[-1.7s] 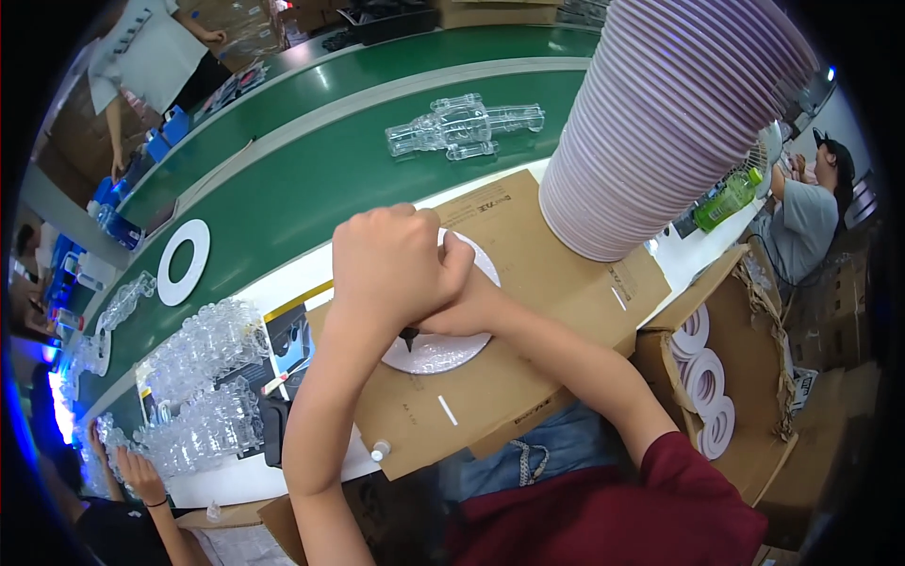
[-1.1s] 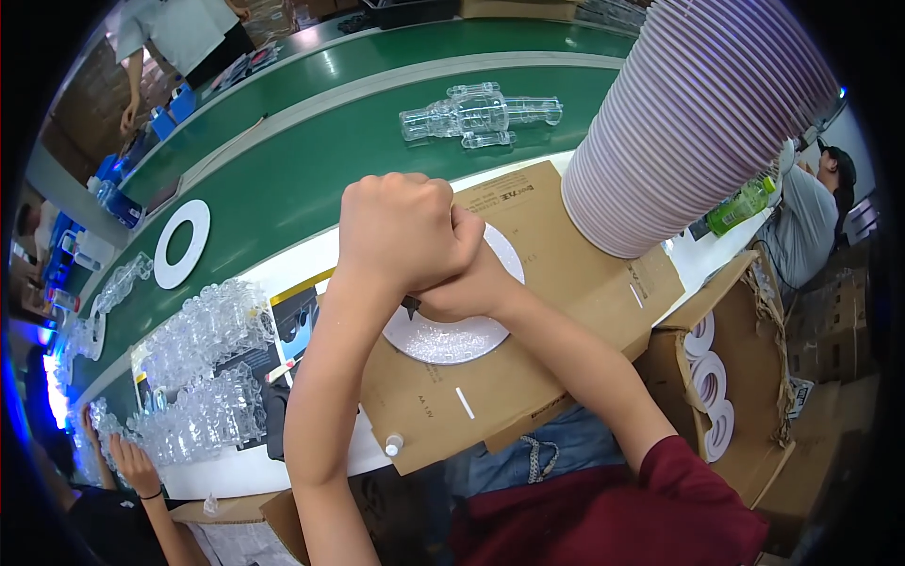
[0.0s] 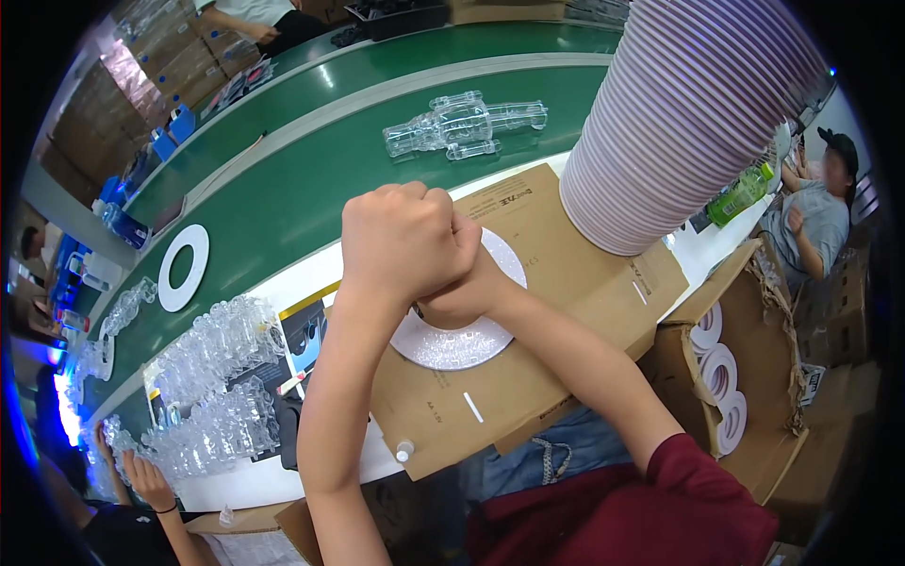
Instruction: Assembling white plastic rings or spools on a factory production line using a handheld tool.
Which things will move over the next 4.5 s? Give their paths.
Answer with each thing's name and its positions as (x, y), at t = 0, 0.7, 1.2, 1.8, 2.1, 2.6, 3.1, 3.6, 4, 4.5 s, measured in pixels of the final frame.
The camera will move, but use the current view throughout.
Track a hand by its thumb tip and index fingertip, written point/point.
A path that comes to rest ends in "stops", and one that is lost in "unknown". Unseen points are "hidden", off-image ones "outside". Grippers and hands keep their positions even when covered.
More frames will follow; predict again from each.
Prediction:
black glue bottle: (417, 300) (411, 300) (391, 308) (392, 317) (396, 321) (398, 317) (384, 209) (383, 204) (381, 219) (399, 169)
left hand: (447, 215)/(429, 229) (450, 224)/(423, 233) (430, 230)/(409, 239) (442, 229)/(411, 239) (438, 232)/(413, 241) (431, 236)/(407, 245) (410, 165)/(385, 181) (396, 172)/(377, 184) (398, 174)/(380, 186) (416, 144)/(397, 159)
right hand: (409, 297)/(405, 240) (388, 307)/(391, 256) (378, 305)/(387, 250) (383, 314)/(383, 265) (382, 311)/(386, 254) (381, 304)/(385, 266) (366, 243)/(364, 224) (364, 239)/(365, 223) (366, 236)/(364, 218) (376, 220)/(376, 189)

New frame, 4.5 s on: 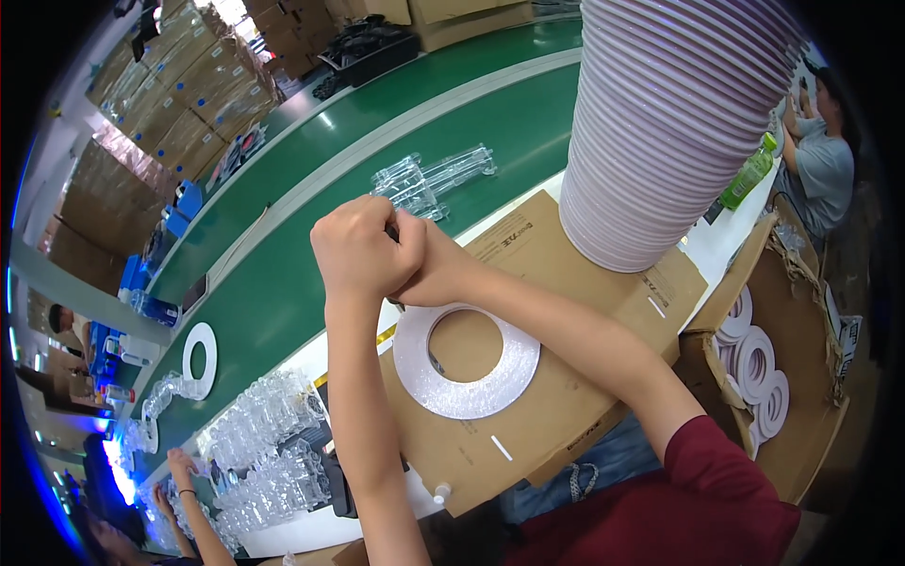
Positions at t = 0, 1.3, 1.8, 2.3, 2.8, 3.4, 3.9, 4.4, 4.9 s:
black glue bottle: (392, 238) (393, 238) (392, 237) (392, 313) (394, 315) (395, 199) (463, 149) (496, 132) (381, 232)
white plastic ring: (467, 347) (467, 347) (467, 347) (467, 347) (467, 347) (467, 347) (467, 341) (213, 307) (210, 346)
left hand: (400, 214)/(386, 232) (401, 211)/(391, 231) (400, 210)/(387, 231) (390, 231)/(373, 253) (390, 235)/(374, 254) (352, 229)/(339, 221) (457, 305)/(448, 277) (214, 325)/(203, 341) (210, 301)/(198, 317)
right hand: (382, 288)/(376, 258) (387, 280)/(396, 271) (394, 286)/(394, 269) (372, 311)/(359, 281) (377, 309)/(368, 289) (385, 243)/(401, 224) (417, 177)/(436, 167) (453, 155)/(445, 133) (377, 258)/(392, 244)

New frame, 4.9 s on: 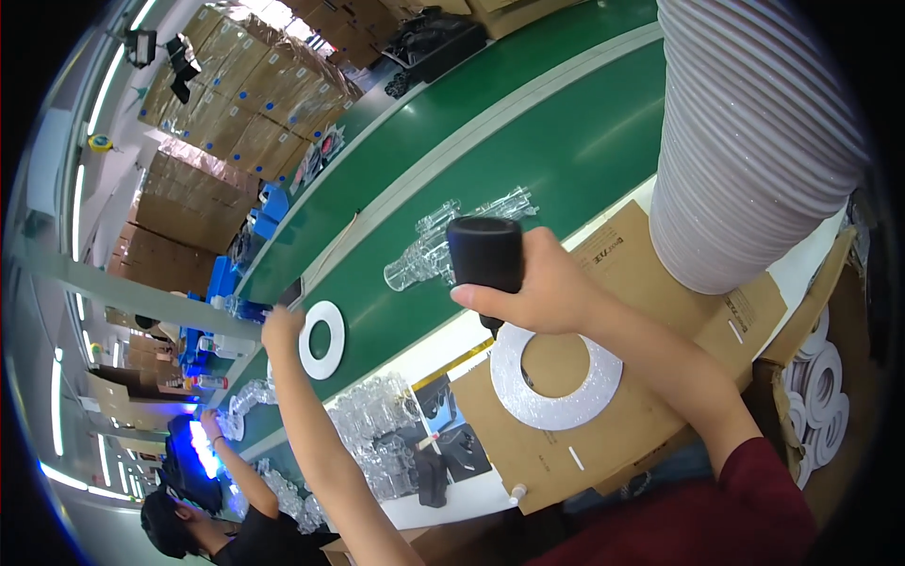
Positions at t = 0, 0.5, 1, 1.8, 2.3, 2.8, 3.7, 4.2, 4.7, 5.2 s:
black glue bottle: (486, 262) (482, 282) (534, 226) (491, 259) (483, 300) (487, 302) (486, 304) (489, 346) (488, 347) (491, 367)
clear plastic toy gun shell: (441, 243) (441, 243) (456, 237) (387, 285) (372, 346) stops
left hand: (321, 296)/(308, 308) (498, 260)/(477, 251) (491, 239)/(478, 200) (420, 267)/(403, 231) (494, 275)/(476, 293) (484, 276)/(474, 295) (490, 282)/(477, 295) (489, 286)/(476, 298) (489, 285)/(477, 298) (487, 293)/(476, 309)
right hand: (483, 288)/(496, 271) (469, 317)/(479, 297) (512, 250)/(517, 240) (477, 289)/(495, 278) (485, 330)/(474, 313) (490, 331)/(480, 311) (481, 338)/(473, 318) (475, 339)/(468, 318) (476, 340)/(469, 319) (474, 358)/(459, 328)

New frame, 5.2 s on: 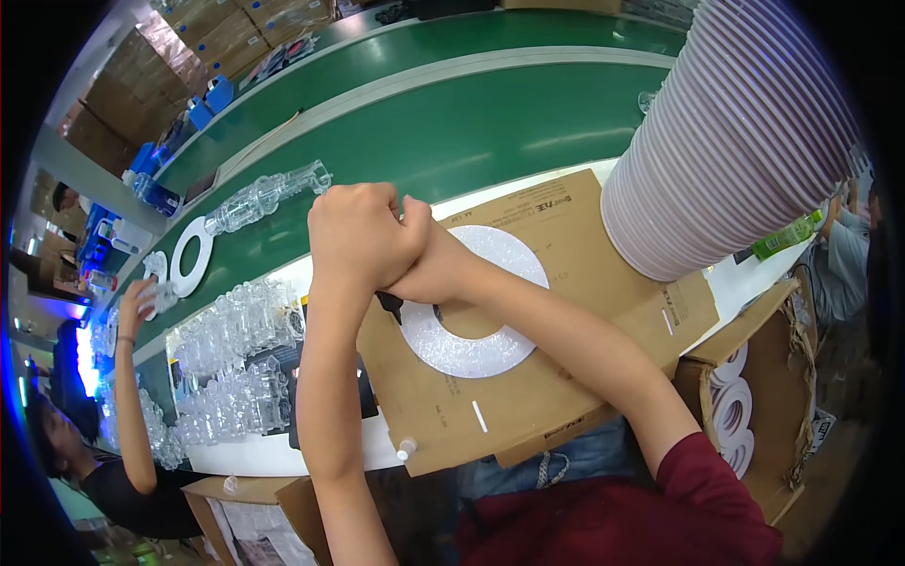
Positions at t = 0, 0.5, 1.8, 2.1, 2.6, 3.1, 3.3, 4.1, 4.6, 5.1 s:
black glue bottle: (389, 294) (390, 301) (422, 311) (423, 311) (425, 305) (447, 248) (472, 272) (455, 325) (445, 349) (448, 357)
left hand: (406, 203)/(387, 221) (400, 210)/(383, 228) (462, 226)/(435, 237) (461, 226)/(434, 237) (455, 226)/(430, 237) (466, 225)/(442, 236) (494, 249)/(466, 259) (489, 251)/(468, 257) (490, 272)/(465, 275) (489, 284)/(463, 289)
right hand: (370, 280)/(360, 242) (368, 283)/(359, 252) (414, 298)/(412, 253) (417, 291)/(413, 255) (415, 296)/(414, 253) (423, 295)/(423, 258) (442, 307)/(443, 282) (448, 306)/(449, 279) (439, 324)/(440, 297) (439, 329)/(446, 311)

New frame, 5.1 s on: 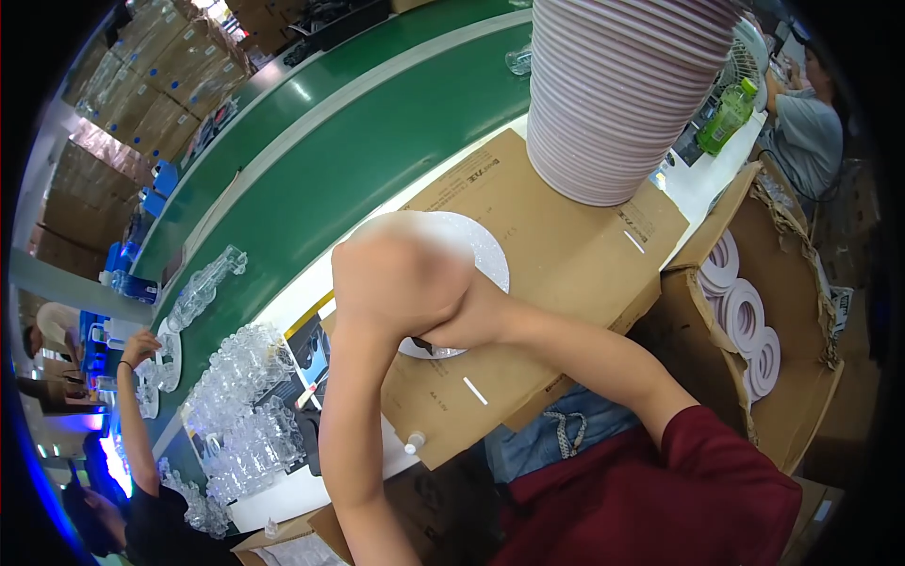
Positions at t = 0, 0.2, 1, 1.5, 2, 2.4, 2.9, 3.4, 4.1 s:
black glue bottle: (423, 340) (424, 337) (449, 339) (447, 339) (450, 275) (449, 263) (450, 257) (482, 290) (475, 289)
left hand: (435, 258)/(414, 270) (437, 255)/(415, 268) (456, 246)/(434, 272) (452, 248)/(429, 271) (453, 251)/(434, 268) (452, 237)/(433, 256) (448, 237)/(431, 254) (515, 209)/(491, 220) (509, 212)/(486, 218)
right hand: (410, 317)/(410, 299) (411, 321)/(403, 295) (435, 319)/(427, 296) (432, 323)/(427, 297) (432, 320)/(425, 293) (432, 306)/(435, 290) (429, 297)/(438, 284) (459, 278)/(472, 239) (462, 269)/(473, 238)

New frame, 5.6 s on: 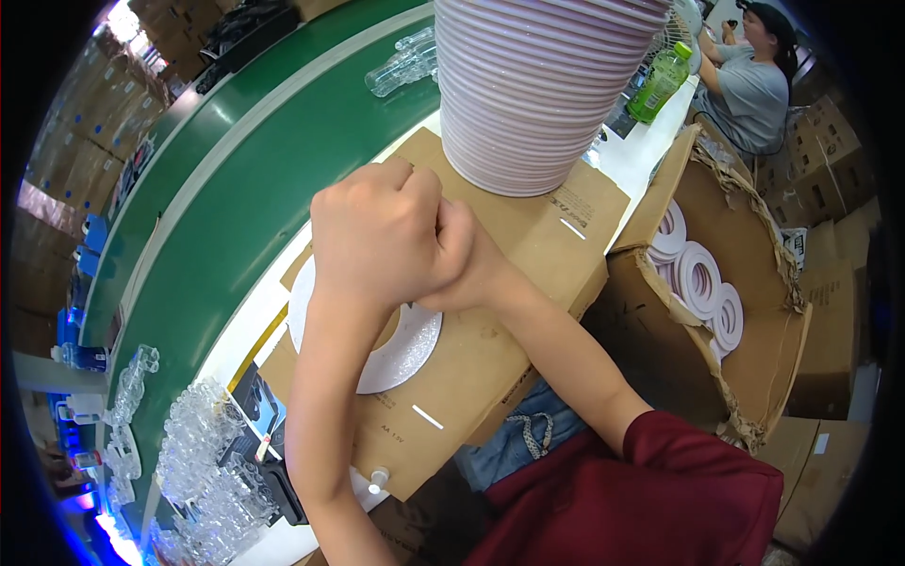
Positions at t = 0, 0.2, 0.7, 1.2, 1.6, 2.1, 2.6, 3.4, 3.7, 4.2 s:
black glue bottle: (417, 290) hidden hidden hidden (428, 322) (426, 315) (443, 225) (471, 257) (475, 252) (486, 230)
white plastic ring: (365, 314) (365, 314) (365, 314) (365, 314) (365, 314) (365, 314) (357, 315) (173, 328) (176, 330) (124, 284)
clear plastic toy gun shell: (416, 58) (416, 58) (416, 58) (416, 58) (416, 58) (416, 58) (416, 58) (416, 58) (416, 58) (394, 59)
left hand: (434, 208)/(410, 221) (451, 216)/(429, 231) (455, 213)/(427, 231) (451, 216)/(429, 233) (451, 221)/(425, 240) (446, 218)/(421, 233) (343, 263)/(317, 225) (160, 324)/(146, 314) (147, 340)/(136, 331) (366, 131)/(344, 112)
right hand: (396, 277)/(405, 250) (414, 279)/(425, 258) (414, 283)/(428, 259) (420, 279)/(437, 267) (407, 303)/(413, 273) (401, 295)/(404, 258) (417, 245)/(416, 223) (438, 282)/(432, 272) (435, 281)/(415, 273) (489, 222)/(444, 235)

